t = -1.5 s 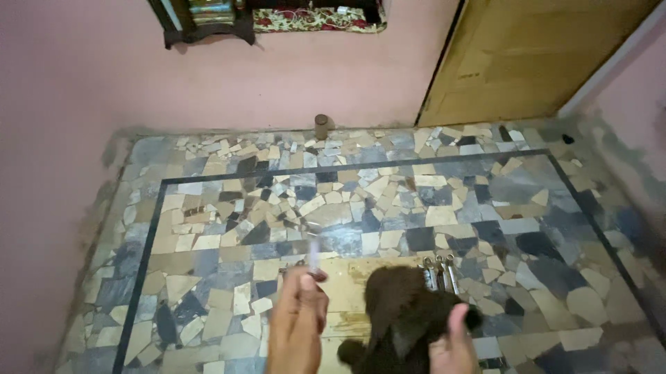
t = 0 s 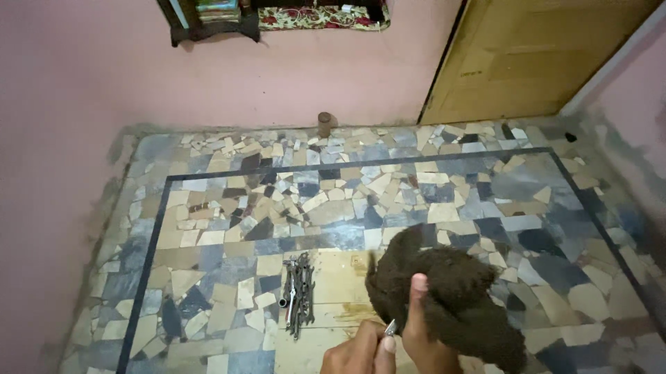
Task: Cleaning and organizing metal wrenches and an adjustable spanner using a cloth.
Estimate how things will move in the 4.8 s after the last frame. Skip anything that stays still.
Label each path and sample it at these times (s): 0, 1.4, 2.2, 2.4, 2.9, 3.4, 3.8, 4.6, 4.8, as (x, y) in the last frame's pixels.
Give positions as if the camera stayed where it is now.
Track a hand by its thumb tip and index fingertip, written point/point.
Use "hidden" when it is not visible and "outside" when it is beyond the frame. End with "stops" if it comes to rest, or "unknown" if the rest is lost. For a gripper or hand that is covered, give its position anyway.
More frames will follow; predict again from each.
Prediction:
dark brown cloth: (442, 291) (418, 335) (414, 299) (422, 291) (409, 302) (420, 274) (399, 258) (365, 309) (365, 315)
small silver combination wrench: (391, 327) hidden (361, 307) (351, 299) (327, 255) (330, 232) (331, 209) (318, 317) (319, 328)
left hand: (384, 335)/(383, 338) (351, 324)/(342, 334) (343, 314)/(349, 332) (327, 308)/(336, 328) (329, 289)/(341, 298) (337, 269)/(330, 268) (333, 240)/(327, 233) (334, 328)/(328, 339) (334, 339)/(328, 347)
right hand: (410, 290)/(424, 280) (416, 313)/(411, 305) (440, 294)/(414, 275) (477, 264)/(430, 256) (477, 298)/(446, 279) (437, 287)/(443, 275) (429, 270)/(430, 250) outside/(380, 362) outside/(396, 371)

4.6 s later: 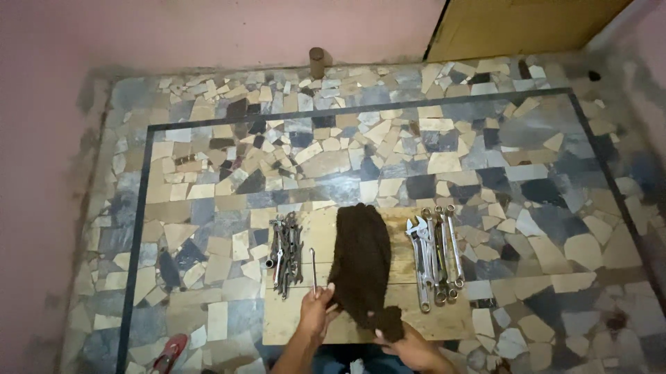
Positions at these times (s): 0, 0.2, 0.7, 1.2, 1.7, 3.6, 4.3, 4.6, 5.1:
dark brown cloth: (362, 268) (363, 272) (364, 283) (366, 282) (368, 279) (371, 276) (366, 286) (364, 259) (363, 258)
small silver combination wrench: (314, 275) (316, 286) (329, 284) (313, 283) (305, 288) stops
left hand: (331, 286)/(325, 295) (331, 295)/(325, 302) (332, 294)/(345, 296) (321, 299)/(316, 303) (335, 293)/(333, 301) (315, 296)/(302, 289) (312, 346)/(297, 339) (310, 258)/(310, 257) (309, 220)/(309, 222)
right hand: (379, 331)/(375, 317) (386, 332)/(391, 323) (394, 326)/(391, 308) (388, 324)/(388, 309) (397, 319)/(388, 302) (431, 301)/(449, 299) (422, 316)/(420, 311) (420, 254)/(415, 252) (411, 219)/(410, 220)

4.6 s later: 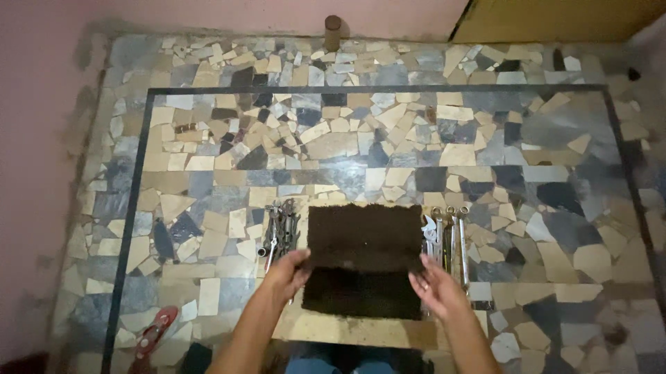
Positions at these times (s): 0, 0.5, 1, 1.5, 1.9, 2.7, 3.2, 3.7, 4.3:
dark brown cloth: (364, 260) (363, 256) (364, 254) (364, 255) (364, 232) (370, 226) (370, 226) (372, 201) (361, 253)
left hand: (307, 253)/(307, 251) (309, 211)/(309, 212) (317, 289)/(300, 293) (305, 294)/(297, 301) (301, 245)/(294, 248) (359, 208)/(358, 194) (363, 213)/(362, 204) (367, 180)/(356, 186) (341, 271)/(335, 270)
right hand: (425, 262)/(420, 258) (418, 221)/(417, 221) (402, 306)/(406, 316) (411, 302)/(407, 309) (424, 253)/(423, 254) (381, 247)/(379, 258) (367, 245)/(365, 256) (390, 218)/(395, 222) (373, 280)/(385, 287)

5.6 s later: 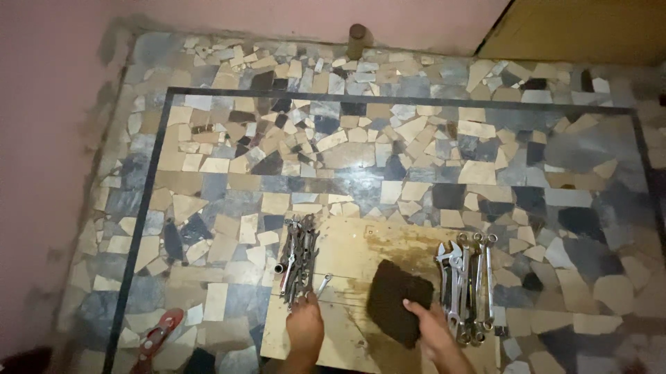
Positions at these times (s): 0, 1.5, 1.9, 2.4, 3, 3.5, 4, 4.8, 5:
dark brown cloth: (399, 301) (369, 299) (380, 308) (506, 263) (390, 319) (370, 343) (437, 297) (579, 299) (558, 322)
small silver combination wrench: (318, 294) hidden hidden (369, 301) hidden hidden (387, 339) (394, 306) (404, 285)
left hand: (317, 305)/(313, 294) (362, 356)/(344, 305) (360, 356)/(358, 339) (357, 355)/(345, 344) (367, 360)/(365, 344) (373, 338)/(357, 339) outside (380, 343)/(384, 346) (397, 314)/(399, 317)
right hand: (407, 301)/(406, 294) (382, 313)/(380, 291) (402, 312)/(396, 293) (527, 261)/(502, 240) (400, 326)/(382, 307) (384, 350)/(375, 321) (452, 305)/(448, 282) (592, 298)/(594, 285) (577, 330)/(575, 311)

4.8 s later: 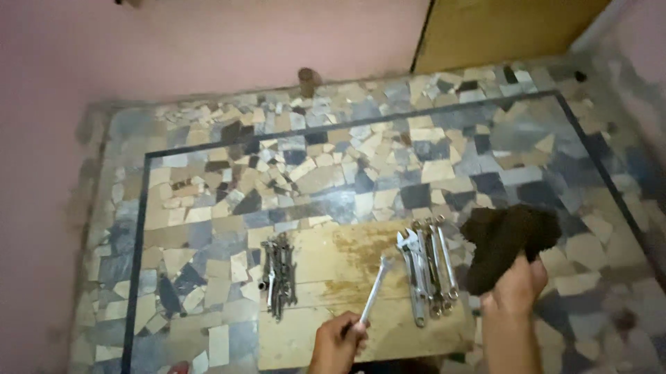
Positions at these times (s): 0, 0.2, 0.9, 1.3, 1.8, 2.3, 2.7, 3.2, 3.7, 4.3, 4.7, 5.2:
dark brown cloth: (507, 241) (505, 270) (487, 263) (472, 259) (408, 255) (408, 259) (406, 270) (347, 261) (366, 245) (391, 241) (360, 269) (338, 284)
small silver combination wrench: (373, 294) (384, 278) (405, 264) (401, 255) hidden hidden hidden hidden hidden hidden hidden hidden
dark rusty open-end wrench: hidden hidden hidden hidden hidden hidden (306, 263) (318, 272) (339, 289) (333, 278) (308, 302) hidden
left hand: (362, 327)/(367, 329) (380, 304)/(383, 307) (419, 278)/(420, 279) (420, 281)/(414, 284) (300, 286)/(297, 291) (290, 273)/(288, 279) (305, 269)/(302, 271) (327, 291)/(330, 273) (331, 299)/(336, 299) (305, 295)/(309, 301) (282, 301)/(279, 309) (291, 292)/(287, 282)
right hand: (513, 237)/(516, 227) (519, 271)/(516, 257) (503, 266)/(494, 258) (487, 258)/(474, 250) (423, 250)/(408, 246) (428, 259)/(408, 256) (427, 273)/(410, 265) (345, 267)/(349, 249) (367, 244)/(371, 229) (403, 245)/(404, 227) (382, 266)/(370, 246) (337, 293)/(336, 265)

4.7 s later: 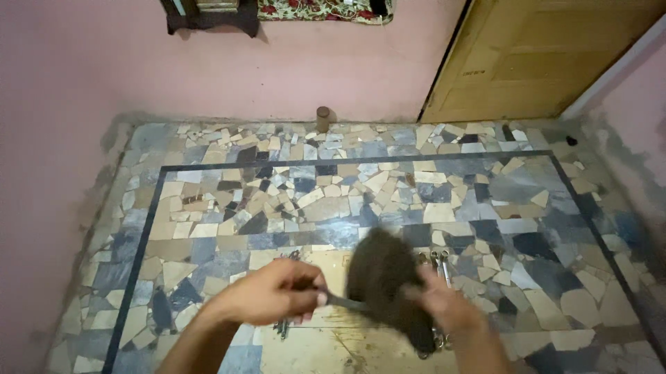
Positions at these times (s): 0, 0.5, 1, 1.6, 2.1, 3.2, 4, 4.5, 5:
dark brown cloth: (387, 283) (366, 295) (376, 291) (372, 293) (371, 296) (391, 265) (390, 269) (383, 279) (395, 272)
dark rusty open-end wrench: (347, 302) hidden hidden hidden hidden (352, 327) (355, 322) (356, 318) (355, 283)
left hand: (324, 298)/(319, 306) (333, 290)/(329, 281) (348, 312)/(344, 288) (355, 326)/(347, 300) (344, 348)/(354, 311) (338, 342)/(342, 324) (344, 324)/(348, 311) (359, 327)/(357, 331) (345, 311)/(347, 306)
right hand: (409, 281)/(396, 263) (366, 302)/(365, 277) (379, 304)/(383, 275) (386, 303)/(372, 285) (373, 300)/(372, 280) (399, 267)/(402, 255) (384, 273)/(391, 253) (389, 286)/(378, 272) (423, 271)/(404, 251)

